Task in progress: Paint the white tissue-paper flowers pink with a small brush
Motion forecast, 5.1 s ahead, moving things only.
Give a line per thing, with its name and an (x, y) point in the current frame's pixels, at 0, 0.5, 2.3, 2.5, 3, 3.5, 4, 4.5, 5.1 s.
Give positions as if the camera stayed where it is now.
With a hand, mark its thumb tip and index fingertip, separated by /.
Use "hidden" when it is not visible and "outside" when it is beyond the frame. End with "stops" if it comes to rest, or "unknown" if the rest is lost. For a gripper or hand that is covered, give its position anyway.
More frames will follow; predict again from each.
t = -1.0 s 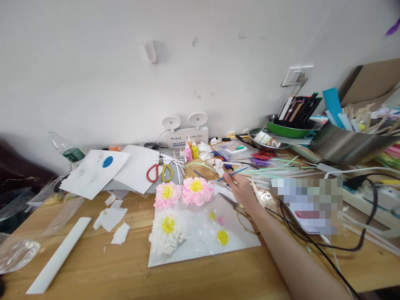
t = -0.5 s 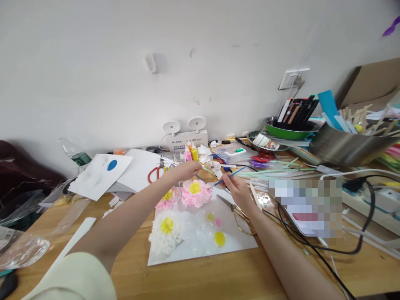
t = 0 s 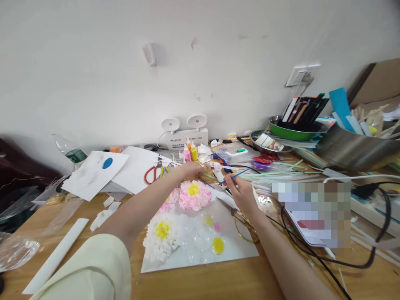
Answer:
blue paintbrush: (234, 176) (234, 177) (227, 183) (225, 184) (224, 184) (225, 184) (222, 189) (212, 203) (212, 204)
right hand: (226, 177)/(224, 184) (224, 177)/(222, 186) (221, 183)/(221, 192) (218, 184)/(218, 190) (217, 185)/(217, 192) (218, 186)/(218, 191) (210, 193)/(209, 198) (203, 207)/(204, 212) (204, 206)/(204, 210)

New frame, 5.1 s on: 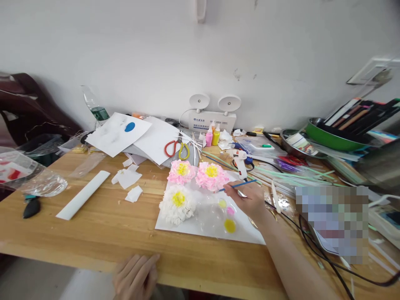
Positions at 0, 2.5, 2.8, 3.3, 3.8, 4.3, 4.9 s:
blue paintbrush: (236, 186) (210, 289) (255, 299) (284, 245) (281, 237) (263, 230) (262, 229)
left hand: (149, 260)/(157, 257) (204, 270)/(214, 281) (213, 268)/(229, 269) (158, 239)/(156, 224) (158, 239)/(153, 220) (170, 232)/(154, 204) (169, 229)/(158, 204)
right hand: (226, 185)/(225, 189) outside/(227, 270) outside/(244, 284) (270, 238)/(265, 232) (270, 227)/(262, 222) (252, 224)/(247, 222) (251, 220)/(246, 218)

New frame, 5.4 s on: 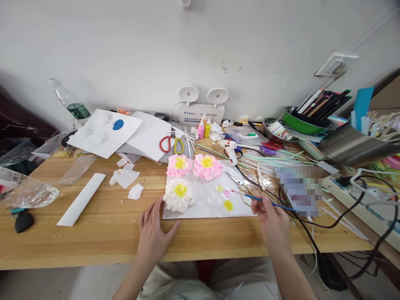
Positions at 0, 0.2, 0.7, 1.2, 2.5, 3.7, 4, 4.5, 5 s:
blue paintbrush: (266, 203) (268, 202) (270, 206) (276, 212) (209, 207) (215, 216) (210, 218) (215, 225) (215, 213)
left hand: (175, 219)/(162, 198) (169, 220)/(160, 202) (253, 215)/(249, 210) (227, 204)/(230, 218) (158, 220)/(155, 205) (160, 218)/(160, 204) stops
right hand: (263, 197)/(256, 198) (268, 198)/(261, 198) (269, 200)/(260, 201) (278, 206)/(268, 207) (200, 206)/(197, 207) (202, 213)/(198, 212) (200, 214)/(196, 213) (202, 221)/(196, 218) (204, 210)/(201, 209)

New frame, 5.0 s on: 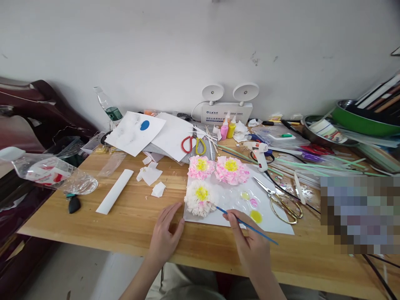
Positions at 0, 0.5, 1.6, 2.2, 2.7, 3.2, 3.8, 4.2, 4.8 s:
blue paintbrush: (242, 223) (229, 235) (231, 244) (252, 250) (320, 230) (294, 222) (301, 223) (256, 228) (248, 239)
right hand: (229, 217)/(225, 216) (220, 228)/(212, 224) (225, 242)/(217, 234) (242, 246)/(235, 241) (302, 217)/(290, 214) (280, 212)/(273, 211) (284, 210)/(274, 210) (244, 219)/(237, 216) (231, 225)/(223, 223)

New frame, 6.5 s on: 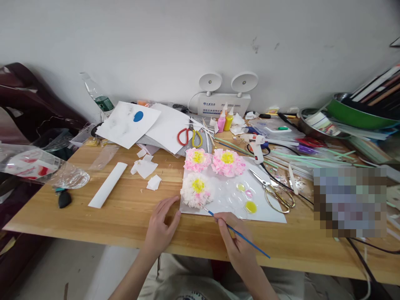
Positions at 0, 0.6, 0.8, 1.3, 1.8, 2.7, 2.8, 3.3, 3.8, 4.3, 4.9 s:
blue paintbrush: (235, 231) (240, 237) (236, 239) (238, 238) (238, 240) (248, 234) (243, 232) (292, 221) (283, 212) (281, 209) (283, 207)
left hand: (178, 211)/(179, 199) (178, 211)/(179, 199) (178, 211)/(178, 199) (178, 211)/(179, 199) (178, 211)/(179, 199) (179, 210)/(179, 199) (179, 210)/(179, 199) (179, 211)/(179, 199) (193, 235)/(201, 230) (233, 222)/(241, 212) (233, 221)/(241, 216)
right hand: (223, 221)/(215, 220) (227, 224)/(221, 219) (224, 228)/(216, 223) (226, 228)/(218, 224) (227, 231)/(219, 226) (231, 221)/(224, 220) (233, 222)/(227, 220) (279, 209)/(272, 206) (272, 204)/(266, 201) (271, 202)/(265, 199) (273, 197)/(265, 197)

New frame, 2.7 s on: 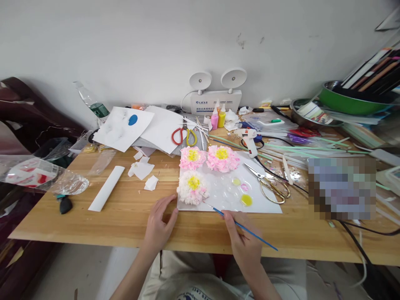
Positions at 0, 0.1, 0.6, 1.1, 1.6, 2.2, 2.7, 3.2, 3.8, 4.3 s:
blue paintbrush: (241, 226) (236, 224) (285, 210) (276, 203) (273, 200) (276, 197) (277, 191) (283, 191) (286, 193) (278, 192)
left hand: (175, 208)/(175, 197) (175, 208)/(175, 197) (175, 209)/(175, 197) (188, 231)/(195, 225) (229, 216)/(236, 206) stops
right hand: (225, 215)/(218, 214) (226, 215)/(220, 214) (271, 200)/(266, 198) (264, 195)/(260, 193) (263, 194)/(258, 192) (265, 189)/(259, 190) (267, 184)/(261, 187) (272, 184)/(265, 188) (273, 186)/(266, 192) (265, 185)/(260, 193)

